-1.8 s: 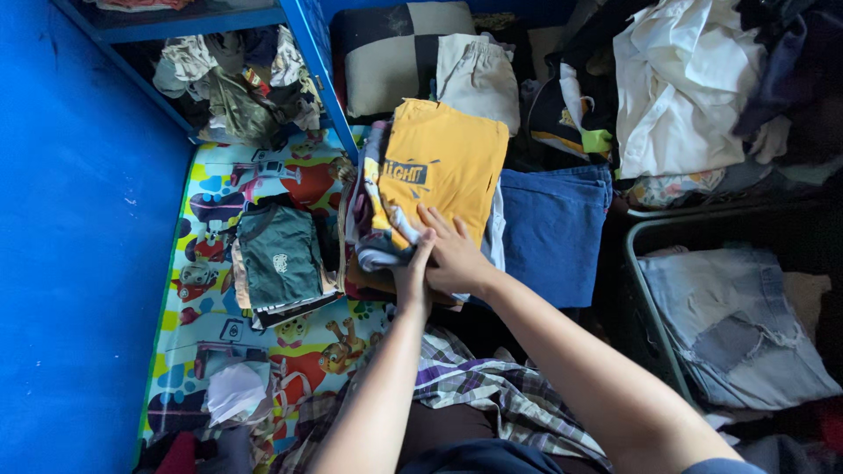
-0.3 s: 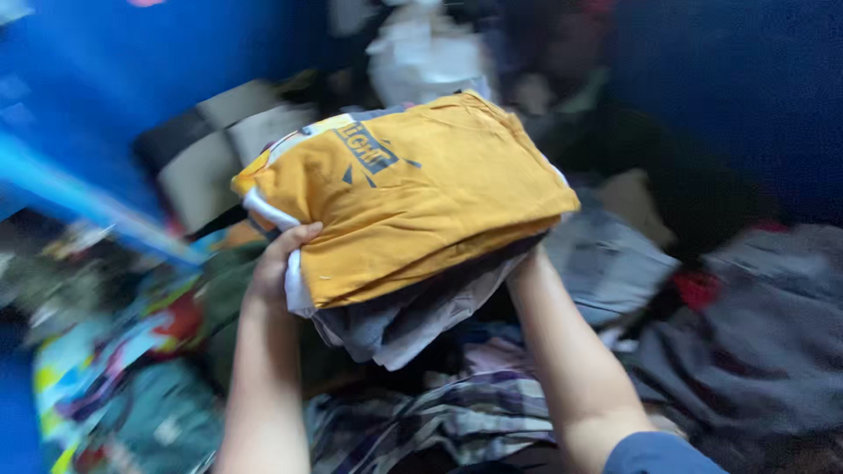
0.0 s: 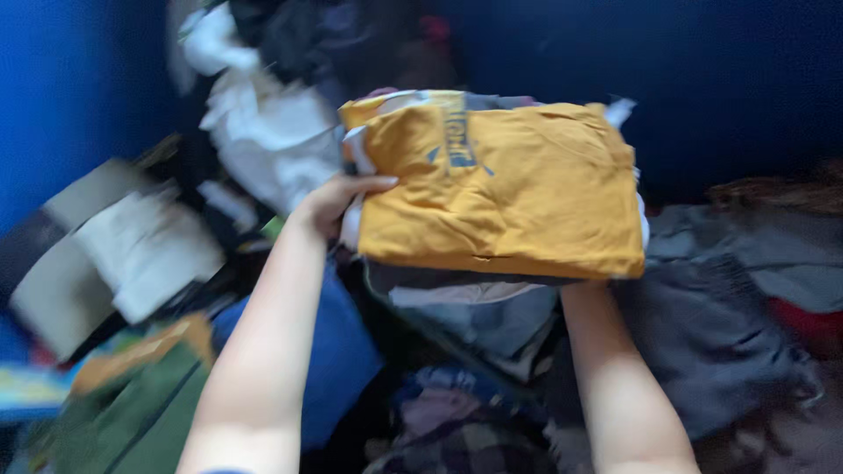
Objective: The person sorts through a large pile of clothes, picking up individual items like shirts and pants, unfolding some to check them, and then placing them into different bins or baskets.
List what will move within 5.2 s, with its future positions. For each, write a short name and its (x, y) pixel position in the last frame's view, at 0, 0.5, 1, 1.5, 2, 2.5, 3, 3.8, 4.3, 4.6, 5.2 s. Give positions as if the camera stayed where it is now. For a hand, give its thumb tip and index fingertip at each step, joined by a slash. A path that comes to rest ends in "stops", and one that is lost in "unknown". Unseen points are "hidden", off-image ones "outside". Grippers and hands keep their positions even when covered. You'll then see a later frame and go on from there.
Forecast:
folded clothes stack with yellow T-shirt on top: (494, 195) (553, 213) (526, 249) (507, 209) stops
folded green and orange clothes: (125, 402) (125, 402) (125, 402) (125, 402) (125, 402) (125, 402) (125, 402) (154, 429) (150, 407) (162, 413) (156, 407)
left hand: (387, 182)/(400, 174) (501, 168)/(498, 155) (491, 242)/(494, 233) (446, 207)/(446, 194) (226, 425)/(202, 401) outside/(179, 447) outside/(200, 435) outside/(205, 438) (167, 455)/(184, 441) (227, 461)/(212, 444) (199, 449)/(202, 440)
right hand: (576, 187)/(554, 165) (596, 234)/(586, 225) (545, 285)/(554, 267) (503, 230)/(498, 222) (285, 419)/(277, 408) (222, 427)/(226, 385) (233, 411)/(242, 372) (236, 418)/(250, 425) (242, 432)/(233, 436) (238, 414)/(243, 437) (252, 431)/(254, 431)

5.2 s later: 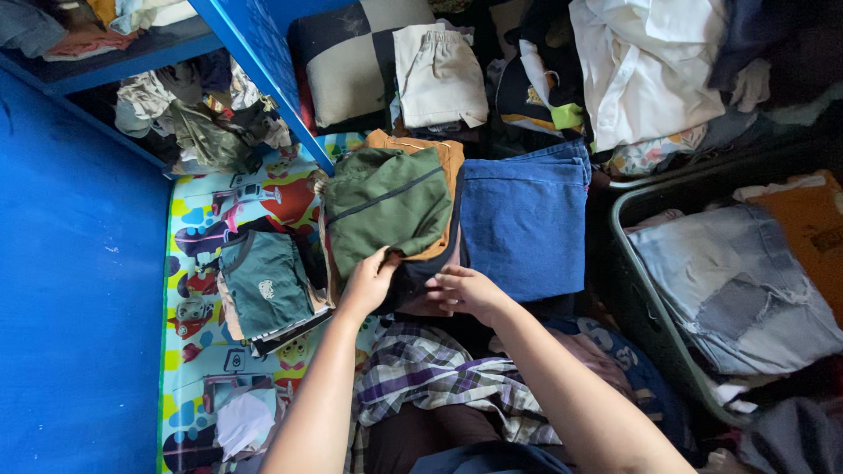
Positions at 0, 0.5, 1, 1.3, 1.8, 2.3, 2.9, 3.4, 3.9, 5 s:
folded green and orange clothes: (390, 205) (381, 198) (388, 222) (380, 219) (469, 173) (785, 277) outside stops
left hand: (399, 260)/(397, 254) (386, 245)/(386, 232) (371, 292)/(397, 290) (365, 251)/(358, 244) (431, 193)/(404, 147) (780, 198)/(789, 180) (772, 186)/(770, 140) (563, 258)/(557, 220) (432, 327)/(443, 274) (430, 282)/(426, 265)
right hand: (441, 274)/(436, 275) (454, 224)/(411, 246) (446, 202)/(399, 201) (441, 198)/(399, 196) (662, 160)/(589, 127) (819, 329)/(797, 316) outside (644, 262)/(651, 241) (463, 307)/(472, 280) (457, 276)/(451, 267)

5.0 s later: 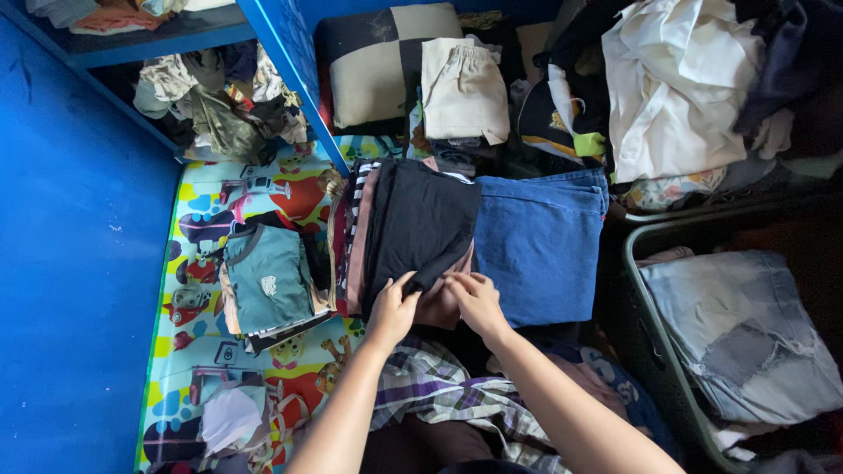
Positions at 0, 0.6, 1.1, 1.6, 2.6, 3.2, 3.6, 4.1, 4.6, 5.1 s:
folded black cotton garment: (421, 226) (462, 237) (555, 252) (582, 256) stops
folded dusty pink shirt: (441, 300) (441, 300) (441, 300) (412, 226) (729, 350) (744, 342) stops
folded clothes with black-and-white striped shirt on top: hidden hidden hidden (460, 273) (460, 273) (460, 273) (423, 230) (423, 229) (419, 220) (420, 217)
left hand: (421, 289)/(418, 271) (469, 319)/(488, 281) (453, 329)/(456, 274) (427, 279)/(425, 259) (661, 309)/(674, 305) (484, 325)/(492, 278) (417, 267)/(419, 263) (448, 309)/(453, 266) (413, 263)/(417, 258) (422, 252)/(420, 255)
right hand: (448, 285)/(443, 276) (480, 229)/(469, 229) (577, 268)/(609, 241) (488, 250)/(468, 255) (753, 436)/(757, 447) (681, 348)/(689, 331) (502, 306)/(501, 294) (477, 306)/(476, 296) (506, 305)/(494, 298) (490, 294)/(479, 296)

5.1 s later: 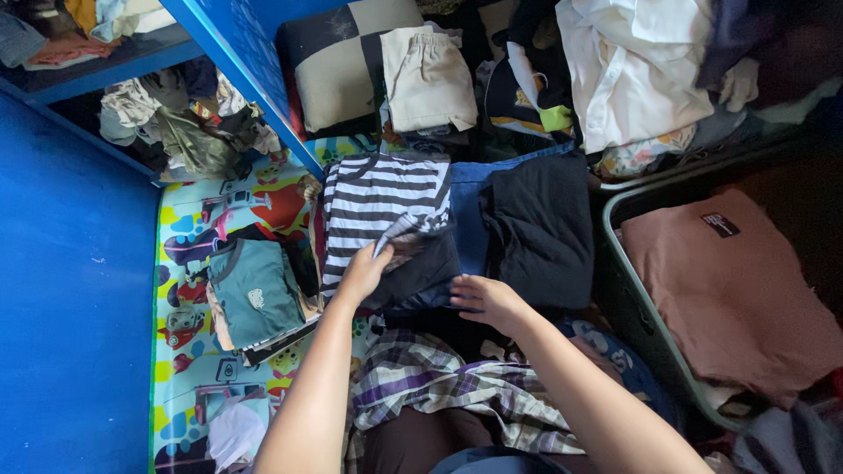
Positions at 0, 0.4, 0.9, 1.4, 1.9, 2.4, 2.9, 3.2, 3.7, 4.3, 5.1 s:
folded clothes with black-and-white striped shirt on top: (385, 213) (391, 224) (392, 217) (465, 259) (705, 255) outside (828, 214) stops
folded shiny charcoal shorts: hidden hidden hidden (431, 222) (431, 222) (431, 222) (431, 222) (431, 222) (431, 222) (417, 231) (420, 251)
left hand: (392, 248)/(393, 251) (415, 291)/(420, 264) (405, 248)/(400, 245) (470, 357)/(499, 328) (659, 263)/(650, 251) outside (755, 186)/(755, 169) (622, 216)/(621, 195) (402, 294)/(357, 290) (395, 267)/(392, 266) (398, 272)/(347, 269)
right hand: (467, 281)/(457, 284) (459, 273)/(451, 279) (454, 254)/(447, 266) (519, 225)/(471, 225) (832, 256)/(755, 227) outside outside (731, 245)/(739, 228) (459, 314)/(448, 267) (431, 272)/(417, 251) (456, 254)/(481, 229)

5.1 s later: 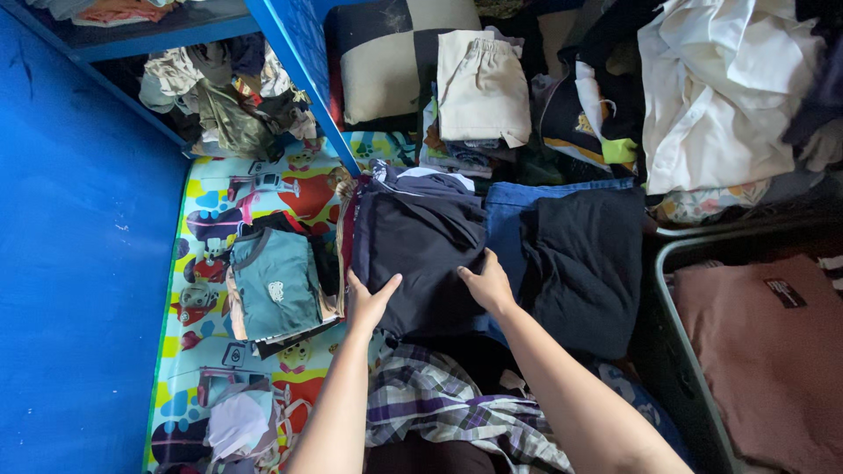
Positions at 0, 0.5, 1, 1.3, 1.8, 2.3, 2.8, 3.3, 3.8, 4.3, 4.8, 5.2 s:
folded shiny charcoal shorts: (424, 261) (419, 260) (428, 268) (528, 257) (573, 263) (591, 271) stops
folded navy Mizuno garment with khaki garment: hidden hidden (481, 224) (481, 224) (481, 224) (428, 241) (514, 236) (641, 311) outside outside outside outside
left hand: (398, 278)/(346, 266) (398, 279)/(344, 263) (424, 260)/(398, 248) (524, 223)/(532, 212) (423, 249)/(385, 221) (406, 252)/(355, 238) (511, 295)/(501, 267) (601, 324)/(587, 291) (798, 305)/(778, 293) (841, 330)/(770, 308) (788, 322)/(746, 281) (575, 288)/(553, 244)
right hand: (460, 269)/(489, 247) (455, 274)/(482, 259) (453, 276)/(487, 251) (528, 240)/(503, 235) (583, 265)/(628, 233) (450, 263)/(485, 249) (503, 279)/(489, 256) (598, 288)/(566, 276) outside/(836, 303) outside outside (638, 319)/(650, 277)

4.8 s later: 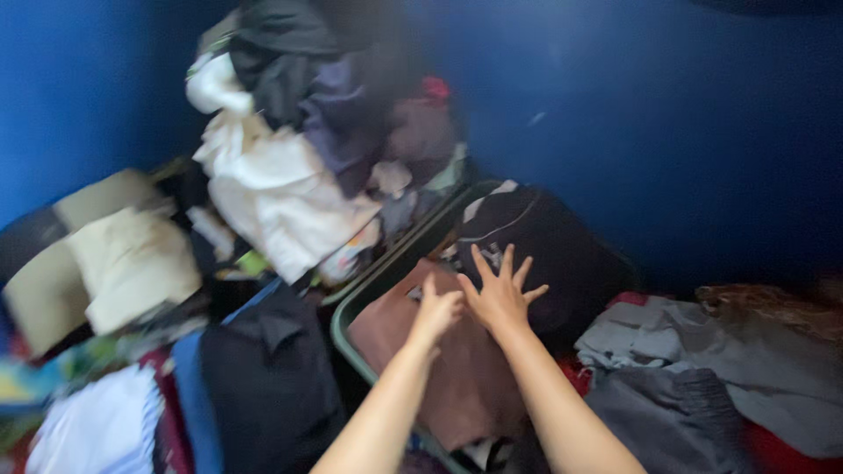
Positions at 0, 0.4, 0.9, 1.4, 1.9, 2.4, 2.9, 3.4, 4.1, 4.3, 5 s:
folded shiny charcoal shorts: (270, 382) (270, 382) (270, 382) (270, 382) (270, 382) (270, 382) (270, 382) (281, 366) (134, 409) (133, 437) (137, 432)
folded blue jeans: (192, 402) (192, 402) (192, 402) (192, 402) (192, 402) (192, 402) (192, 402) (211, 402) (41, 469) outside outside
folded white shirt with blue stripes: (95, 424) (95, 424) (95, 424) (84, 436) (97, 446) (118, 428) (124, 441) (124, 441) hidden hidden hidden
left hand: (454, 298)/(429, 279) (266, 391)/(227, 366) outside/(144, 464) (90, 473)/(111, 462) outside/(152, 460) outside/(136, 461) (260, 408)/(245, 406) (222, 418)/(249, 407) outside/(91, 461) outside (154, 428)/(107, 410)
right hand: (457, 282)/(474, 248) (292, 398)/(300, 350) outside/(211, 430) (209, 468)/(221, 453) (210, 467)/(227, 456) (160, 472)/(164, 469) (312, 376)/(351, 337) (333, 369)/(349, 363) (155, 420)/(181, 399) (164, 436)/(200, 404) (312, 387)/(351, 353)

